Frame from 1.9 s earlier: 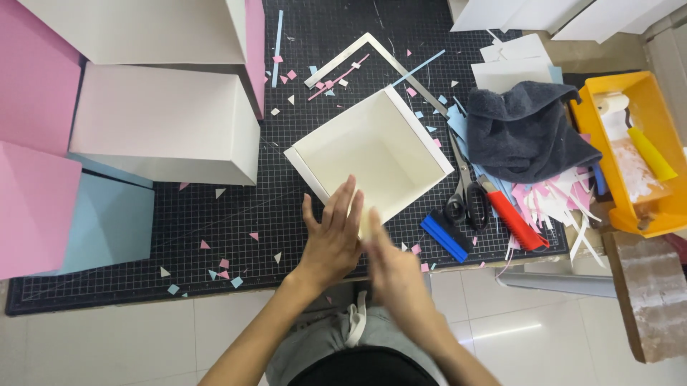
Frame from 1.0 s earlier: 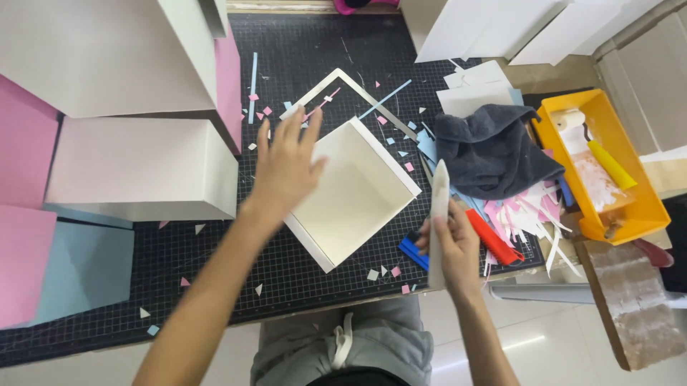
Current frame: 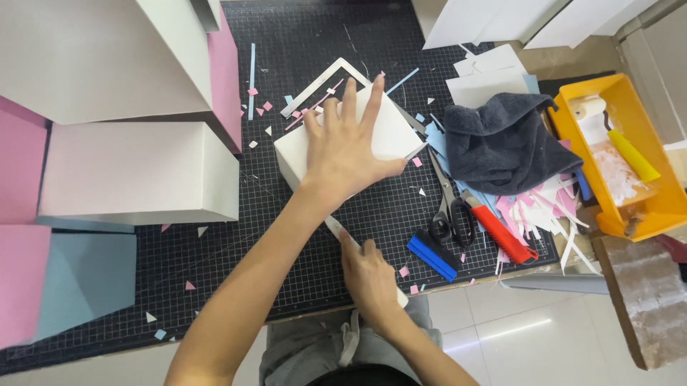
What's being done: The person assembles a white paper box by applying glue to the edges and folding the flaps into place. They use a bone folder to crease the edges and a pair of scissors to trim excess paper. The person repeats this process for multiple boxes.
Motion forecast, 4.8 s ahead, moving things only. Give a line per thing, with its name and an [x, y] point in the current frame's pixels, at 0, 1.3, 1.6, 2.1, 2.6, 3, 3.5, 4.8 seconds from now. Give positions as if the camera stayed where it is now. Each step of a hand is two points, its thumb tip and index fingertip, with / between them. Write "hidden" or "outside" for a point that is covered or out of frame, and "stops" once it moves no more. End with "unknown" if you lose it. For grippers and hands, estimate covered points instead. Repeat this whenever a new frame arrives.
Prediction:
white bone folder: [363, 257] [409, 224] [411, 217] [409, 214] [391, 238] [384, 238] [375, 247] [381, 238]
left hand: [406, 166]/[378, 77] [402, 165]/[367, 80] [399, 164]/[367, 79] [400, 164]/[367, 80] [405, 163]/[368, 78] [406, 163]/[366, 79] [405, 162]/[367, 77] [377, 169]/[360, 70]
right hand: [353, 243]/[350, 221] [392, 199]/[389, 180] [394, 200]/[394, 185] [394, 196]/[394, 188] [376, 225]/[365, 203] [375, 227]/[369, 212] [368, 238]/[357, 229] [364, 233]/[356, 217]

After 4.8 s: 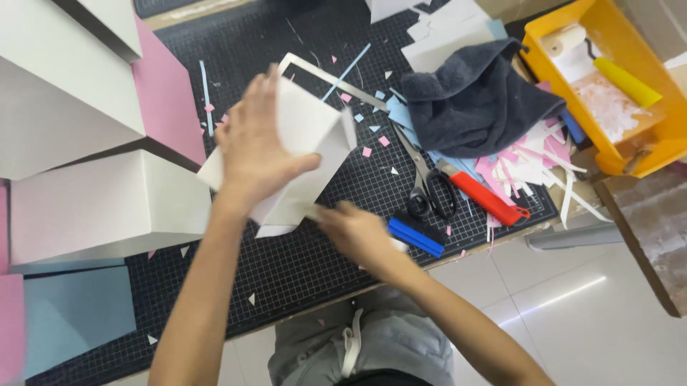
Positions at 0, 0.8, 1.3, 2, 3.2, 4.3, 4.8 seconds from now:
white paper box: [284, 150] [306, 210] [309, 221] [314, 236] [318, 221] stops
white bone folder: [352, 227] [504, 175] stops
black-handled scissors: [424, 175] [425, 184] [414, 257] [408, 258] [326, 321] [329, 323] [332, 318]
left hand: [316, 160]/[268, 65] [349, 261]/[340, 230] [347, 255]/[346, 256] [349, 262]/[349, 258] [344, 253]/[311, 252] stops
right hand: [336, 225]/[325, 211] [429, 198]/[427, 164] [404, 298]/[424, 254] [413, 278]/[418, 264] [357, 363]/[323, 320] [350, 364]/[320, 322] [348, 367]/[333, 312]

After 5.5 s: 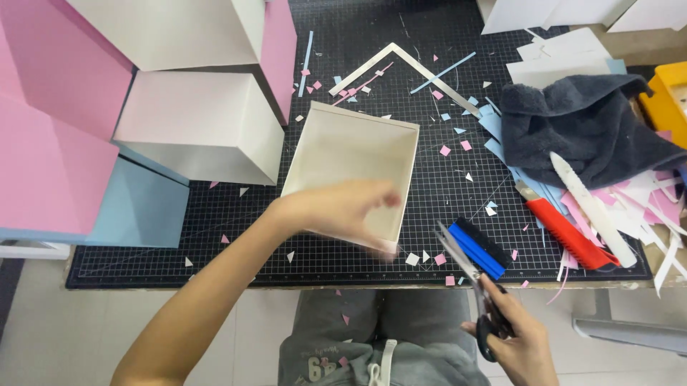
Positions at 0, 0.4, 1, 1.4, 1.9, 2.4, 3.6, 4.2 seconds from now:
white paper box: [352, 174] [359, 197] [367, 201] [367, 201] [361, 206] stops
black-handled scissors: [476, 281] [447, 279] [452, 265] [446, 262] [336, 310] [336, 297] [345, 293] [341, 290]
left hand: [386, 244]/[394, 206] [401, 238]/[389, 245] [407, 231]/[401, 235] [410, 227]/[402, 232] [415, 212]/[395, 213] [411, 205]/[395, 207] stops
right hand: [461, 329]/[480, 278] [430, 321]/[459, 275] [446, 295]/[470, 270] [443, 300]/[461, 266] [358, 373]/[338, 323] [353, 358]/[335, 309] [347, 358]/[336, 306] [346, 353]/[334, 303]

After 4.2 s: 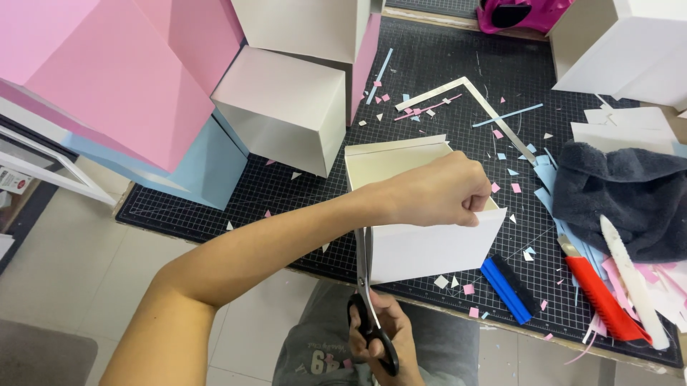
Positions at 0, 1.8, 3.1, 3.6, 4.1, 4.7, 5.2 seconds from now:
white paper box: [422, 209] hidden hidden [434, 194] [418, 206] [431, 208] [431, 208]
black-handled scissors: [365, 289] [553, 251] stops
wooden-handled glue brush: hidden outside outside outside outside [520, 345] [512, 320]
right hand: [374, 342]/[366, 295] outside outside outside outside [490, 307]/[487, 305] [479, 285]/[478, 288]

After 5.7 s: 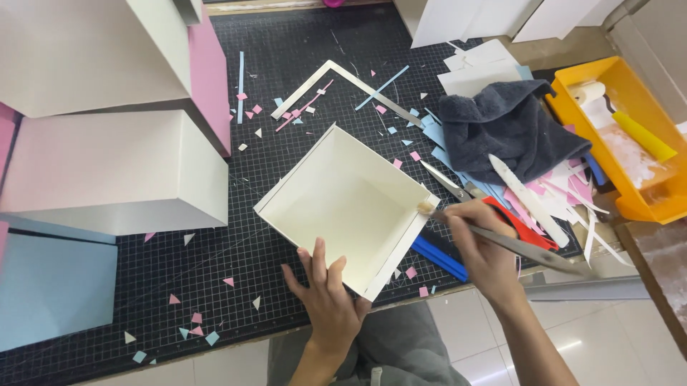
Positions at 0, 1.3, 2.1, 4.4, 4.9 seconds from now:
white paper box: [346, 211] [345, 212] [342, 208] hidden [343, 195]
wooden-handled glue brush: [499, 238] [528, 212] [499, 213] [680, 167] outside
left hand: [368, 302]/[344, 260] [367, 293]/[342, 266] [369, 288]/[342, 262] unknown
right hand: [457, 219]/[453, 220] [491, 199]/[479, 204] [467, 201]/[461, 205] [649, 159]/[651, 160] [674, 171]/[685, 181]

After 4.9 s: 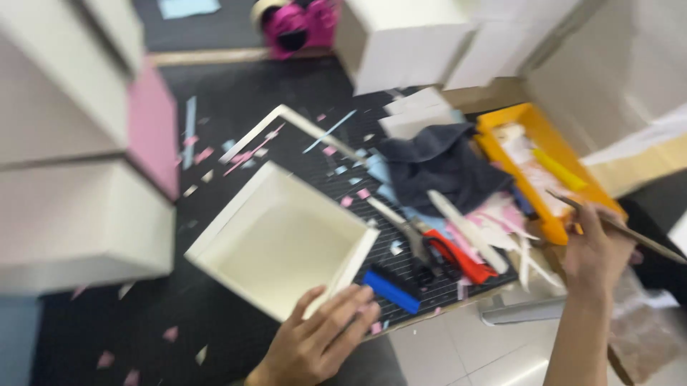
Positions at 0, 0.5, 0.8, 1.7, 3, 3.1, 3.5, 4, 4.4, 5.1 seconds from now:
white paper box: [281, 244] [285, 254] [285, 255] [287, 257] [282, 253] [280, 252] [281, 254] [288, 248] [282, 248] [283, 238]
wooden-handled glue brush: [612, 225] [371, 379] [396, 351] [399, 346] [442, 247] [436, 237] [443, 229] [400, 324] [582, 242] [585, 239]
left hand: [363, 322]/[370, 307] [313, 343]/[299, 302] [310, 343]/[301, 308] [314, 336]/[299, 305] [311, 333]/[298, 311] [312, 334]/[298, 311] [317, 329]/[296, 309] [323, 320]/[293, 303] [324, 334]/[282, 295] [345, 267]/[350, 207]
right hand: [580, 205]/[589, 213] [342, 354]/[336, 350] [350, 318]/[345, 324] [357, 310]/[353, 316] [399, 229]/[390, 230] [398, 231]/[393, 239] [401, 224]/[392, 230] [350, 314]/[350, 327] [560, 222]/[557, 225] [447, 225]/[454, 206]

